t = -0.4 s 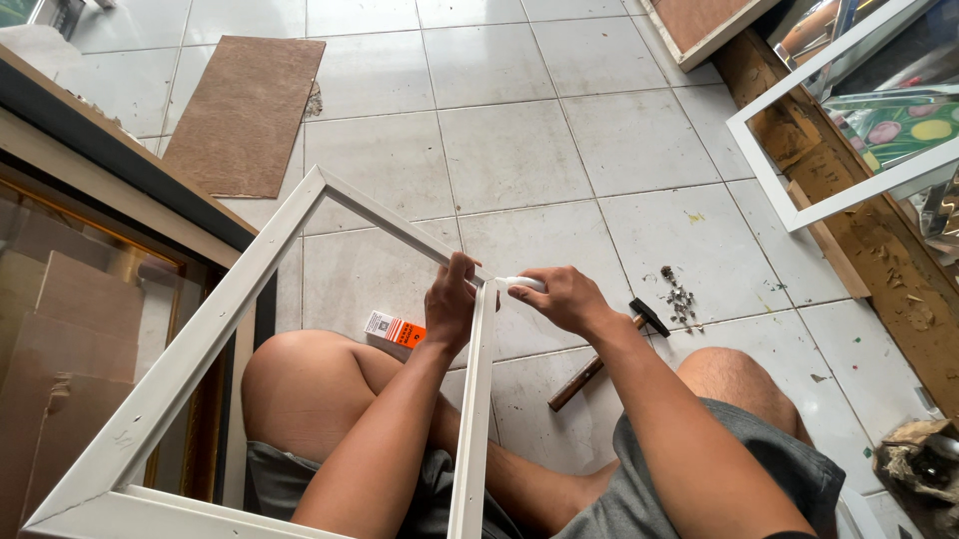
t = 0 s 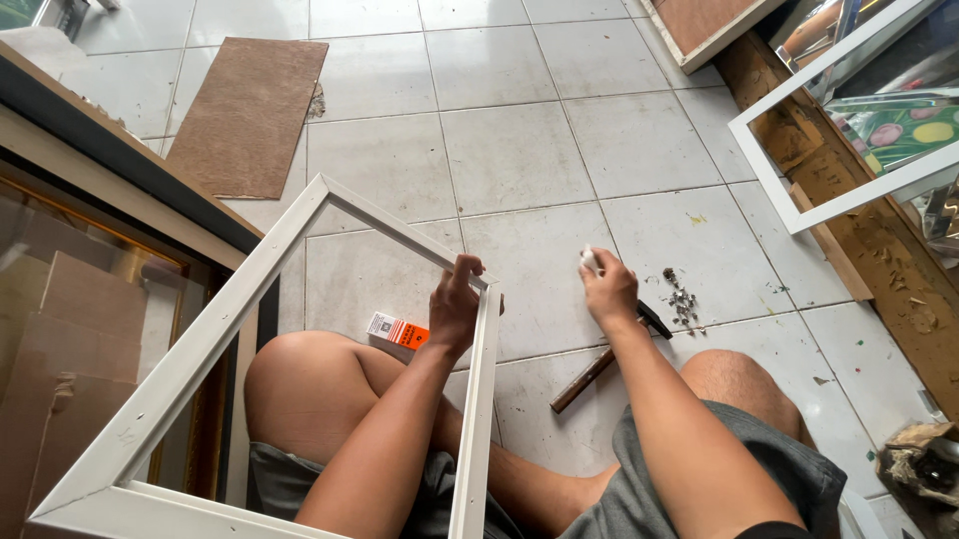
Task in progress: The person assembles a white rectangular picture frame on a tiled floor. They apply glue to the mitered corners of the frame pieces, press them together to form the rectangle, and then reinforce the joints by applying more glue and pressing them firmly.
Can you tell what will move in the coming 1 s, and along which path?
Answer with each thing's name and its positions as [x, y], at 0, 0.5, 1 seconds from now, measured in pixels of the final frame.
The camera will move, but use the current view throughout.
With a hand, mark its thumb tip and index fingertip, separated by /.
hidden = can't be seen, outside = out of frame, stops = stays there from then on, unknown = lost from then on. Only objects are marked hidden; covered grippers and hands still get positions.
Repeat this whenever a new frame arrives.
white rectangular picture frame: [322, 389] [325, 385] [435, 170]
right hand: [578, 274]/[580, 256] [594, 287]/[608, 251] [476, 305]/[478, 313]

